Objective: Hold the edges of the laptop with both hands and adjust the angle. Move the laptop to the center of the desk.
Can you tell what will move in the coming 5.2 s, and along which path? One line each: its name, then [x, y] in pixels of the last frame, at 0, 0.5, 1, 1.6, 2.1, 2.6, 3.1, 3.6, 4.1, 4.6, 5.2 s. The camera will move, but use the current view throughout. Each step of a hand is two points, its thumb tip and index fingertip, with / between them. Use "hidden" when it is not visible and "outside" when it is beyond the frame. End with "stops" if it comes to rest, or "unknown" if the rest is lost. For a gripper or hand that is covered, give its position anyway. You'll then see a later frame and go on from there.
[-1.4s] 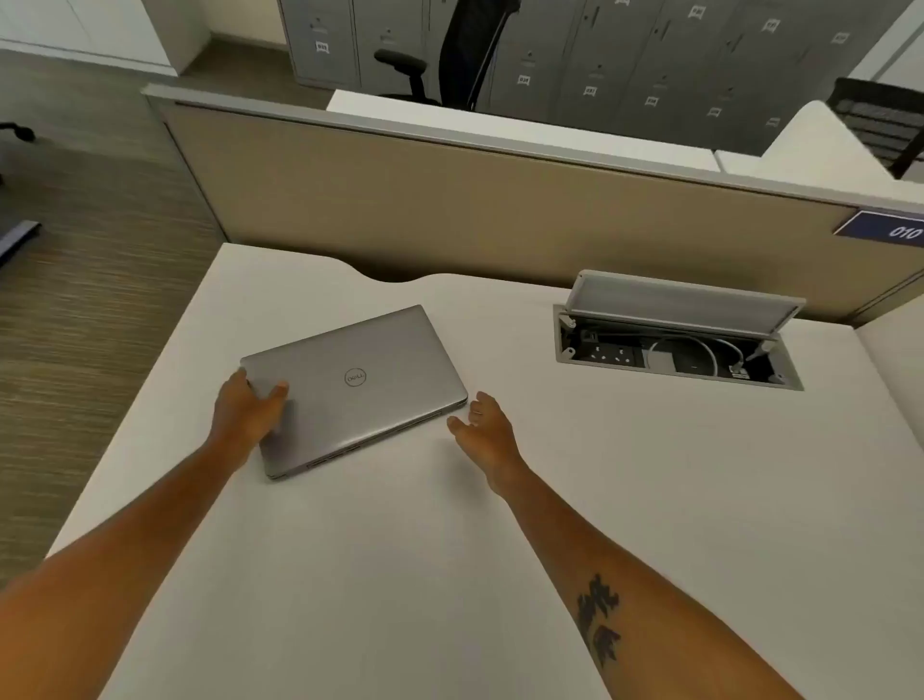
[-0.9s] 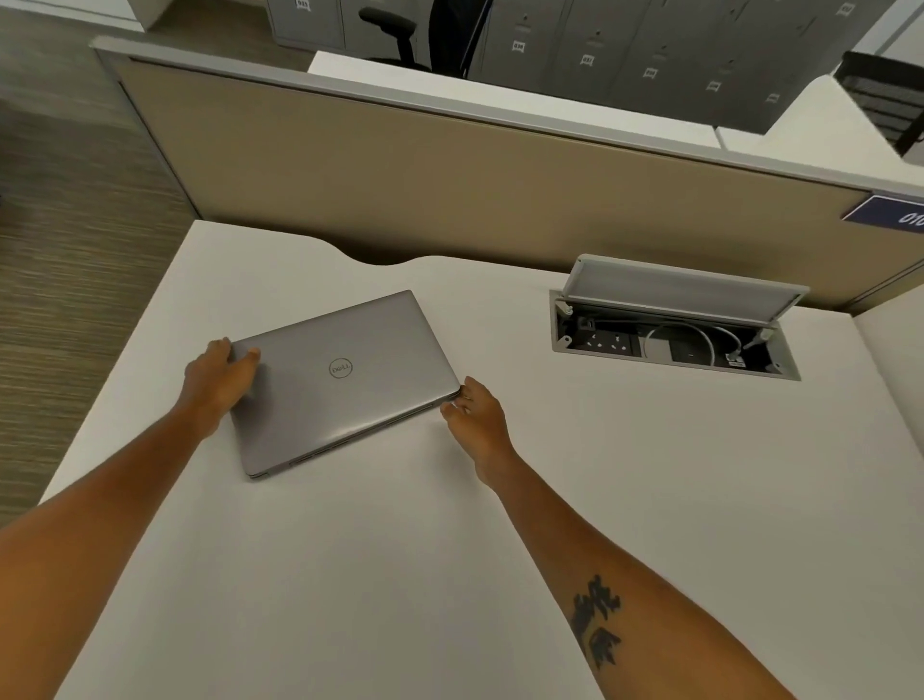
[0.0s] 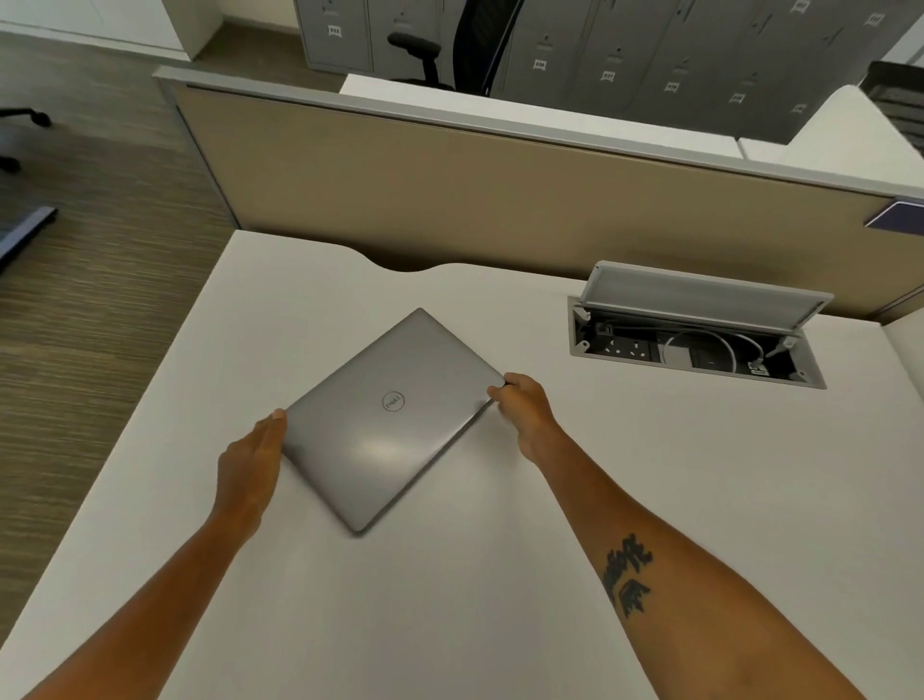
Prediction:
silver Dell laptop: [387, 413] [409, 450] [414, 456] [413, 455] [413, 462] [433, 474] [449, 479] [447, 479] [451, 478] [459, 481] [475, 496]
left hand: [275, 412]/[283, 422] [283, 473]/[309, 495] [327, 465]/[315, 452] [380, 393]/[381, 406] [363, 394]/[370, 413] [348, 429]/[369, 443] [364, 467]/[390, 475] [367, 404]/[351, 409] [374, 414]/[367, 395] [366, 448]/[373, 446] [374, 530]/[373, 512]
right hand: [490, 395]/[495, 387] [508, 416]/[506, 403] [487, 458]/[484, 435] [469, 510]/[474, 497] [475, 494]/[477, 486] [499, 464]/[507, 466] [498, 427]/[500, 437] [522, 496]/[536, 484] [537, 526]/[559, 526] [564, 490]/[577, 507] [579, 456]/[602, 474]

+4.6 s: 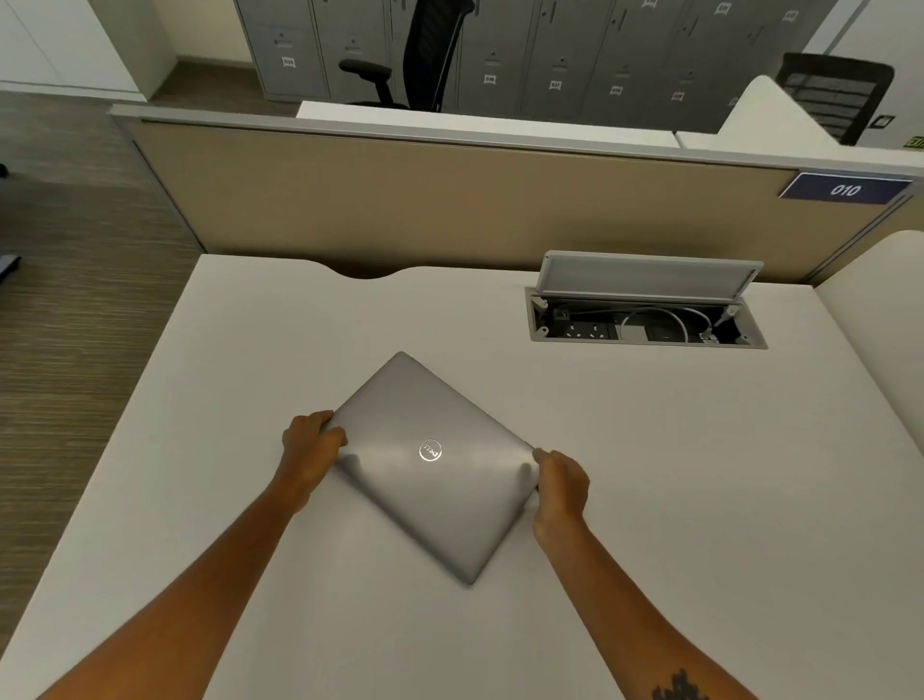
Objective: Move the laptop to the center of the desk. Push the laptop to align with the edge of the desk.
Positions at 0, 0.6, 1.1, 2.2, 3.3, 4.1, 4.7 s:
silver Dell laptop: [432, 462] [448, 474] [449, 474] [494, 455] [530, 434] [545, 405] [546, 403]
left hand: [340, 440]/[347, 439] [354, 515]/[353, 501] [372, 460]/[356, 449] [399, 415]/[420, 435] [427, 383]/[457, 410] [444, 357]/[473, 381] [443, 355]/[473, 379]
right hand: [531, 461]/[543, 474] [541, 427]/[562, 440] [539, 482]/[545, 486] [580, 446]/[582, 456] [609, 411]/[605, 426] [624, 390]/[622, 403] [622, 389]/[624, 390]

